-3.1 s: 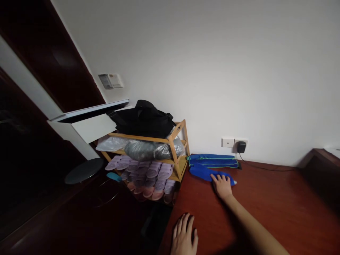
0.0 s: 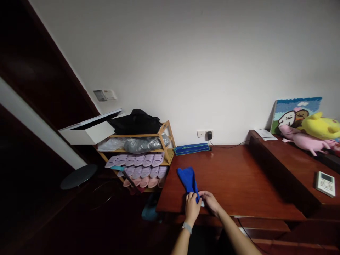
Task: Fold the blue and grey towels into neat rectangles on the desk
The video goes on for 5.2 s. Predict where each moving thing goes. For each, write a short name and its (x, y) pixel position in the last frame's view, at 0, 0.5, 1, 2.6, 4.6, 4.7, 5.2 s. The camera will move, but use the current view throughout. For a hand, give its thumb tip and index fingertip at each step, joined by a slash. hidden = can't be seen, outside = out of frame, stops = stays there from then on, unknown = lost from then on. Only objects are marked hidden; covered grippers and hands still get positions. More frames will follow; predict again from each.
plain blue towel with white tag: (189, 182) (194, 188) (209, 205) (214, 187) stops
left hand: (201, 199)/(200, 199) (199, 199)/(200, 200) (155, 181)/(151, 183) (170, 195)/(168, 201) (159, 170)/(161, 171) (171, 175)/(171, 176) (170, 202)/(172, 192)
right hand: (200, 194)/(199, 195) (198, 202)/(198, 201) (268, 180)/(266, 181) (271, 205)/(268, 203) (257, 203)/(254, 202) (252, 198)/(250, 196) (248, 192)/(246, 192)

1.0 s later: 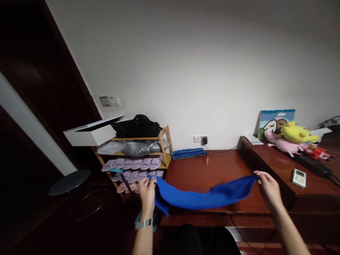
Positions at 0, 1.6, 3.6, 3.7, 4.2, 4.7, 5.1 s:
plain blue towel with white tag: (205, 198) (209, 187) stops
left hand: (158, 174)/(154, 178) (169, 193)/(167, 199) (162, 166)/(163, 167) (171, 173)/(171, 174) (168, 201)/(170, 192) (178, 176)/(178, 171) (178, 176)/(177, 170)
right hand: (253, 172)/(251, 174) (260, 200)/(257, 199) (247, 197)/(245, 197) (243, 193)/(241, 193) (240, 190)/(239, 190) (201, 174)/(199, 173) (215, 173)/(215, 169)

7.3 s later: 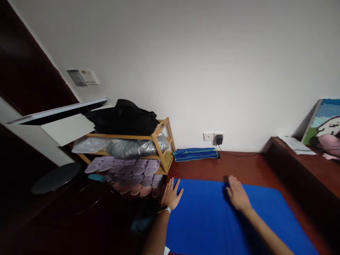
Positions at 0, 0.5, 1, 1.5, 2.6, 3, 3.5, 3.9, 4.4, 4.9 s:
left hand: (181, 189)/(179, 179) (181, 188)/(179, 178) (176, 189)/(175, 181) (177, 227)/(178, 211) (177, 225)/(178, 210) (177, 226)/(178, 210) (176, 225)/(178, 209) (174, 223)/(177, 208) (182, 220)/(182, 206) unknown
right hand: (226, 188)/(227, 178) (238, 194)/(239, 184) (281, 217)/(282, 203) (192, 227)/(196, 207) (293, 234)/(291, 218) (294, 232)/(288, 219) (283, 193)/(278, 191) (280, 189)/(277, 187) (329, 231)/(319, 215) unknown

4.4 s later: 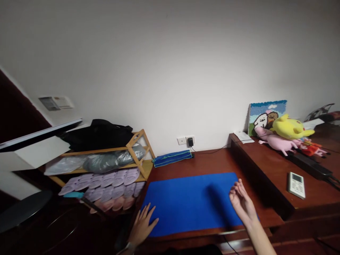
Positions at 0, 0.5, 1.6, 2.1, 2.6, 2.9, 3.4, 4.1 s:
left hand: (157, 216)/(157, 205) outside outside outside outside outside outside outside
right hand: (238, 189)/(238, 182) outside/(234, 250) outside outside outside outside outside outside

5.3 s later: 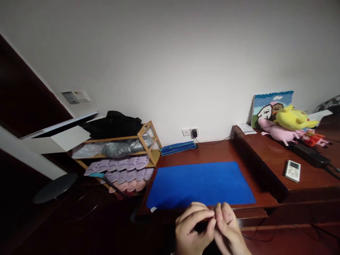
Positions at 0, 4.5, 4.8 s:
plain blue towel with white tag: (199, 184) (194, 185) (181, 186)
left hand: (211, 215)/(215, 217) (241, 199)/(243, 199) (178, 192)/(178, 192)
right hand: (221, 221)/(224, 223) (228, 156)/(226, 155) (197, 152)/(194, 152)

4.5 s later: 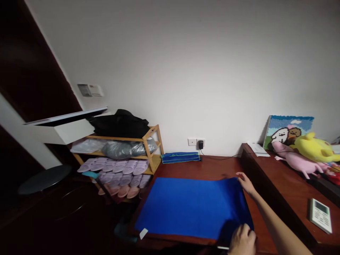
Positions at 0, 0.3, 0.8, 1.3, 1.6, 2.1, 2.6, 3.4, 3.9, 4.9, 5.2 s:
plain blue towel with white tag: (195, 207) (182, 208) (172, 205) (167, 207) (166, 208) (188, 208) (223, 226) (197, 202) (198, 184) (218, 210) (202, 200)
left hand: (252, 238)/(255, 239) (180, 217)/(180, 216) unknown
right hand: (238, 178)/(235, 176) (204, 168)/(201, 167) (157, 183)/(153, 184) (157, 180)/(155, 178) (169, 175)/(170, 174) (218, 172)/(219, 169) (249, 180)/(243, 177) (197, 162)/(197, 162) (234, 169)/(232, 165) (271, 192)/(269, 186) (230, 175)/(229, 174)

